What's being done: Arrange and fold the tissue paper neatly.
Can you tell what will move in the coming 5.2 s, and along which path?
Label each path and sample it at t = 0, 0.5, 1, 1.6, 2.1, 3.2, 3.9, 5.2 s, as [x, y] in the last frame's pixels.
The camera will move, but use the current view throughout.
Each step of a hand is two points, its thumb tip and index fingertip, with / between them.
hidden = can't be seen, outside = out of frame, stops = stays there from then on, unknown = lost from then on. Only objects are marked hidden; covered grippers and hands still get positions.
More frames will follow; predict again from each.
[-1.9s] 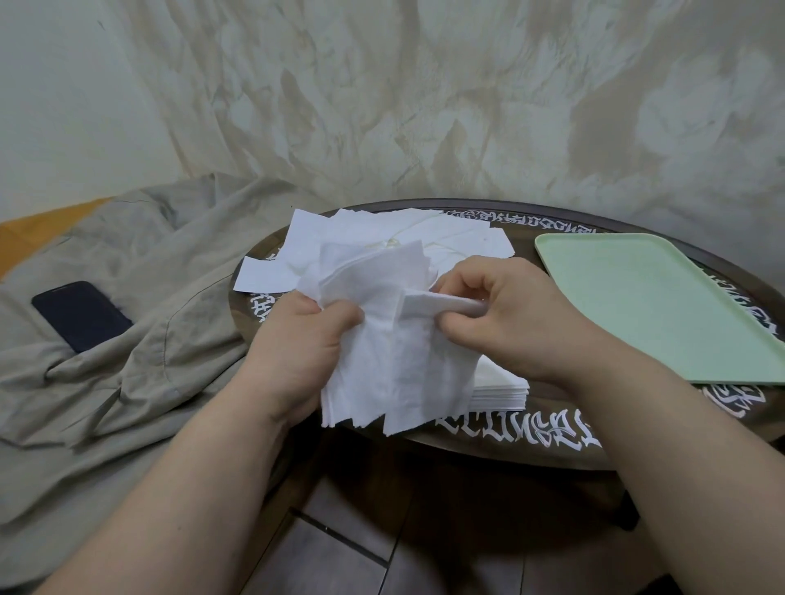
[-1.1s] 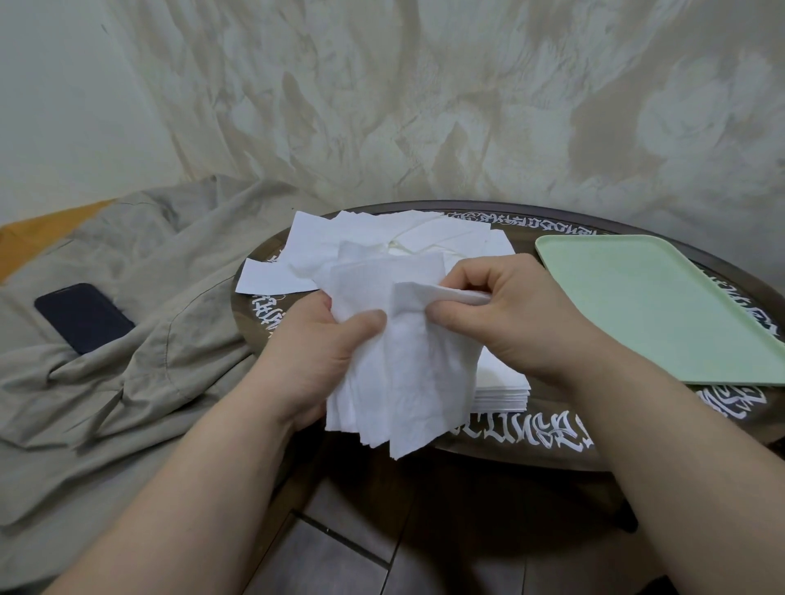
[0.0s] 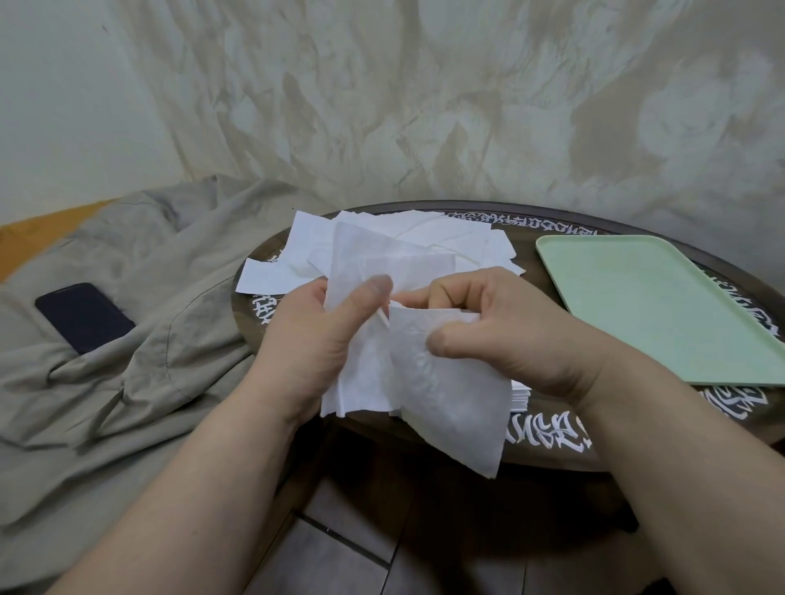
bunch of white tissues: [405, 353] [408, 349] [414, 349] [420, 352] [423, 353] [396, 335] [388, 336] [409, 347]
left hand: [398, 281]/[391, 299] [397, 293]/[407, 318] [402, 311]/[420, 315] [409, 317]/[424, 312] [405, 311]/[423, 314] [369, 294]/[378, 287] [331, 250]/[405, 259] [396, 284]/[398, 296]
right hand: [431, 349]/[449, 345] [427, 322]/[436, 326] [428, 312]/[431, 316] [429, 311]/[434, 314] [422, 297]/[434, 307] [424, 325]/[430, 326] [408, 325]/[418, 329] [425, 364]/[443, 364]

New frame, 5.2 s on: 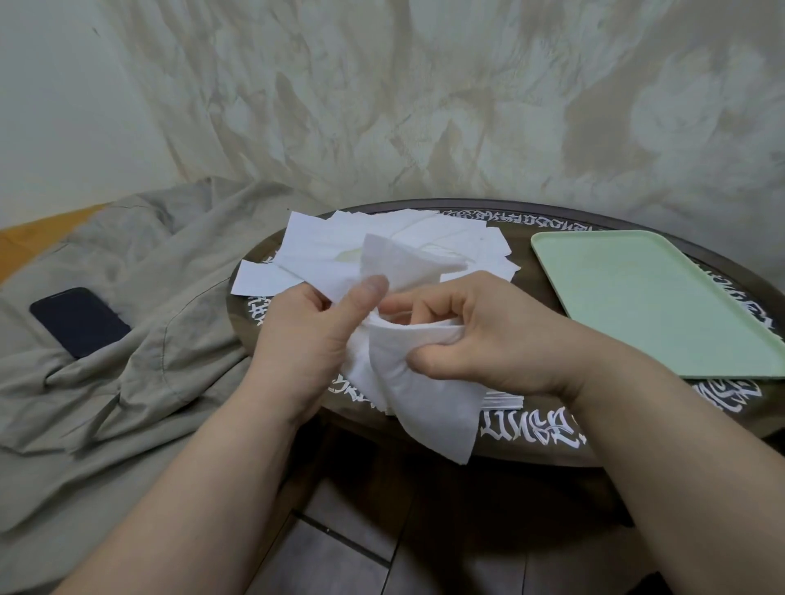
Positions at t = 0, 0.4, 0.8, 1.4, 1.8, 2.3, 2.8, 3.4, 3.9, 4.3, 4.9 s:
bunch of white tissues: [402, 346] [414, 354] [417, 353] [424, 360] [426, 360] [415, 350] [418, 350] [407, 328] [394, 319] [389, 324] [378, 319]
left hand: [388, 283]/[390, 295] [388, 302]/[402, 299] [389, 298]/[408, 319] [415, 321]/[426, 316] [416, 322]/[430, 315] [391, 320]/[409, 302] [380, 309]/[397, 319] [401, 336]/[406, 322] [365, 274]/[345, 222] [400, 269]/[383, 242] [351, 241]/[346, 245]
right hand: [418, 363]/[436, 363] [426, 321]/[438, 320] [431, 314]/[434, 313] [429, 304]/[438, 311] [429, 302]/[439, 311] [428, 292]/[435, 269] [438, 297]/[437, 298] [445, 281]/[460, 282] [412, 314]/[413, 320] [407, 329]/[408, 337] [399, 348]/[399, 350]

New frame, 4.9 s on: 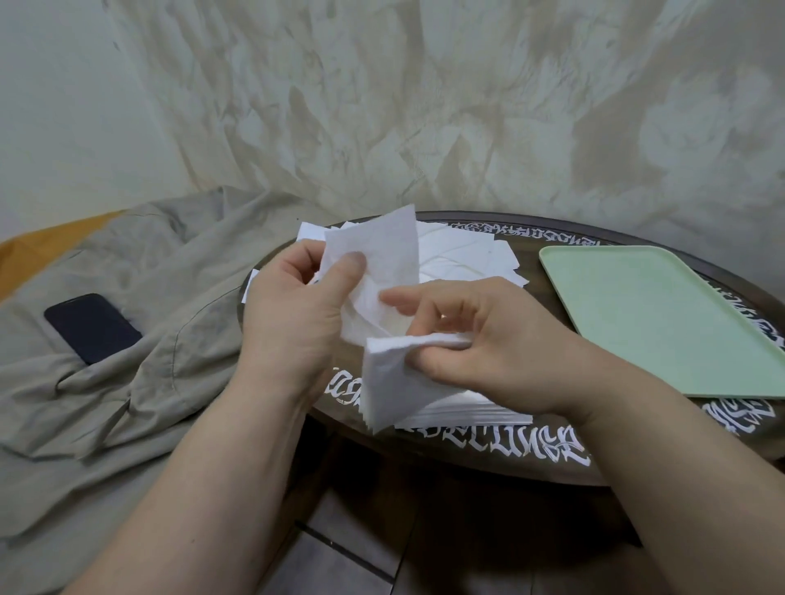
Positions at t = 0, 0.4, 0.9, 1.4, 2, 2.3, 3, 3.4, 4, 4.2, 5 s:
bunch of white tissues: [392, 334] [406, 324] [431, 351] [429, 374] [432, 378] [431, 379] [422, 373] [416, 366] [423, 347] [424, 347] [420, 352]
left hand: [367, 256]/[362, 261] [353, 237]/[353, 246] [412, 298]/[415, 360] [410, 296]/[379, 350] [428, 325]/[412, 345] [428, 325]/[425, 338] [414, 320]/[398, 354] [408, 326]/[441, 310] [411, 304]/[440, 292] [407, 306]/[441, 294] [402, 326]/[436, 291]
right hand: [412, 363]/[413, 365] [438, 314]/[448, 312] [445, 314]/[449, 313] [441, 317]/[443, 319] [438, 315]/[441, 316] [435, 315]/[436, 314] [435, 313]/[430, 289] [440, 296]/[448, 290] [451, 299]/[449, 303] [454, 301]/[449, 303] [445, 295]/[429, 272]

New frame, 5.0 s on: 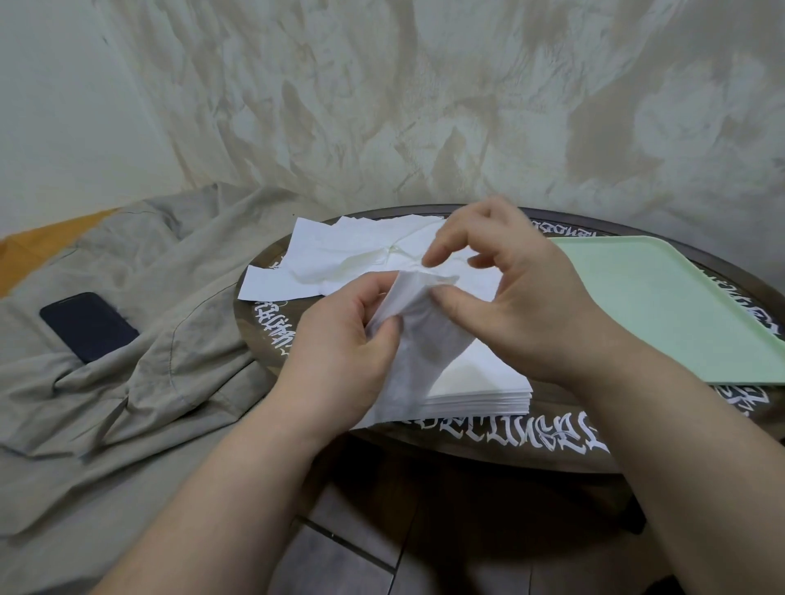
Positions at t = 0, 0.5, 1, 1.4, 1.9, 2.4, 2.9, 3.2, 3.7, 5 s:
bunch of white tissues: [415, 343] [416, 346] [418, 348] [411, 345] [417, 348] [421, 351] [425, 355] [422, 359] [412, 323] [454, 346]
left hand: [397, 318]/[430, 282] [398, 319]/[432, 284] [402, 321]/[431, 295] [392, 310]/[413, 277] [382, 288]/[420, 286] [381, 298]/[407, 322] [408, 298]/[414, 296] [417, 299]/[421, 293] [374, 245]/[406, 253] [396, 350]/[388, 346]
right hand: [439, 286]/[423, 263] [430, 306]/[425, 286] [441, 313]/[410, 285] [424, 294]/[438, 300] [427, 295]/[430, 302] [428, 306]/[426, 306] [422, 307]/[422, 309] [420, 309]/[419, 312] [397, 286]/[391, 261] [510, 366]/[505, 355]

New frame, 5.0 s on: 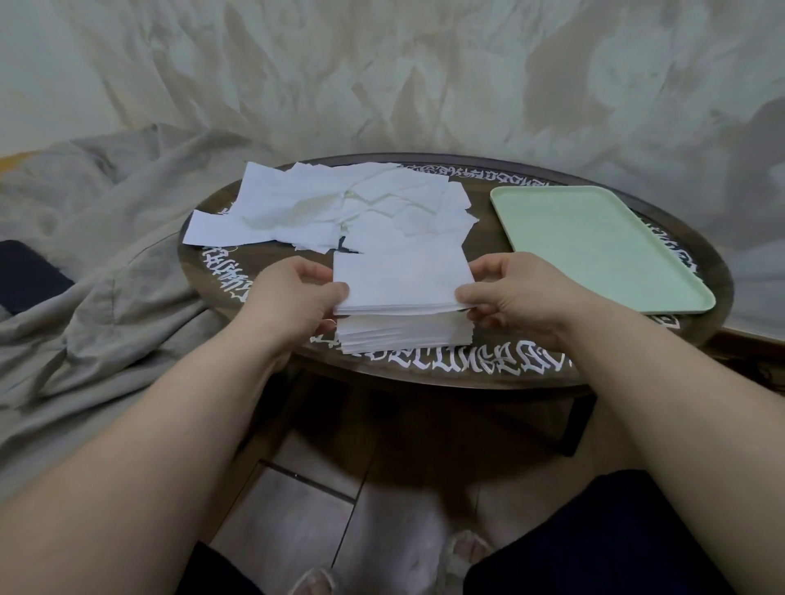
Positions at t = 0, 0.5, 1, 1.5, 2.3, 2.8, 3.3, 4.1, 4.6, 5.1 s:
bunch of white tissues: [402, 280] [404, 291] [409, 291] [411, 290] stops
left hand: [345, 285]/[337, 280] [347, 308]/[340, 296] [402, 319]/[393, 298] [405, 316]/[399, 287] [380, 309]/[385, 298] [380, 309]/[385, 302] [382, 293]/[373, 295] [390, 320]/[390, 314] [407, 333]/[395, 319] [398, 308]/[392, 303]
right hand: [454, 297]/[450, 287] [461, 309]/[454, 297] [465, 322]/[449, 284] [471, 331]/[452, 283] [466, 300]/[458, 258] [464, 319]/[453, 277] [465, 317]/[472, 297] [455, 301]/[456, 303] [450, 296]/[475, 303] [467, 280]/[462, 295]

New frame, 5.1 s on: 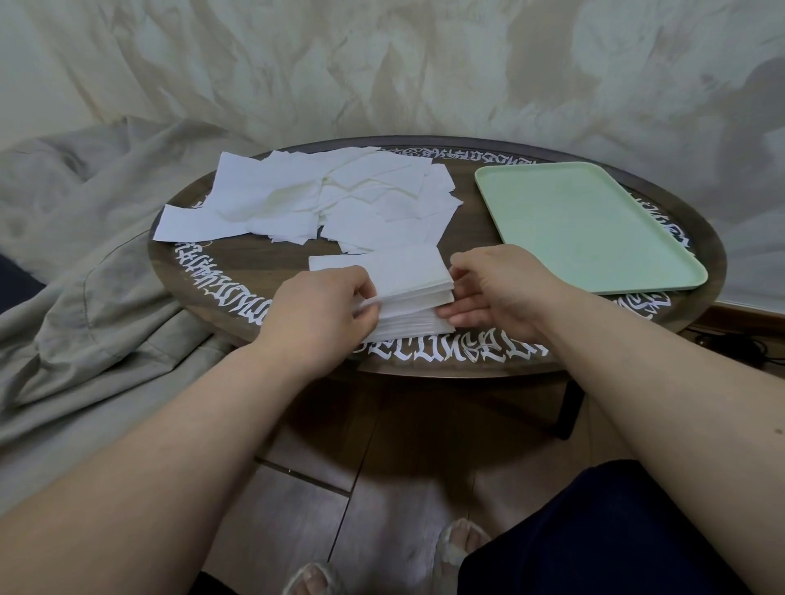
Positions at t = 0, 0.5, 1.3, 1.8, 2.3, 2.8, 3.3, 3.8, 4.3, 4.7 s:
bunch of white tissues: [392, 277] [396, 274] [392, 280] [391, 279] [386, 278] [384, 280] [382, 280] [382, 278] [373, 286] [371, 297]
left hand: [375, 298]/[369, 293] [367, 286]/[362, 285] [391, 321]/[376, 301] [373, 320]/[359, 297] [351, 320]/[339, 296] [346, 322]/[325, 286] [340, 325]/[322, 290] [346, 320]/[320, 303] [342, 291]/[339, 263] [334, 301]/[334, 266]
right hand: [446, 265]/[441, 281] [445, 294]/[455, 280] [433, 277]/[442, 294] [435, 287]/[456, 289] [433, 287]/[456, 284] [434, 291]/[448, 287] [412, 294]/[442, 277] [414, 312]/[436, 294] [399, 289]/[407, 253] [396, 301]/[404, 261]

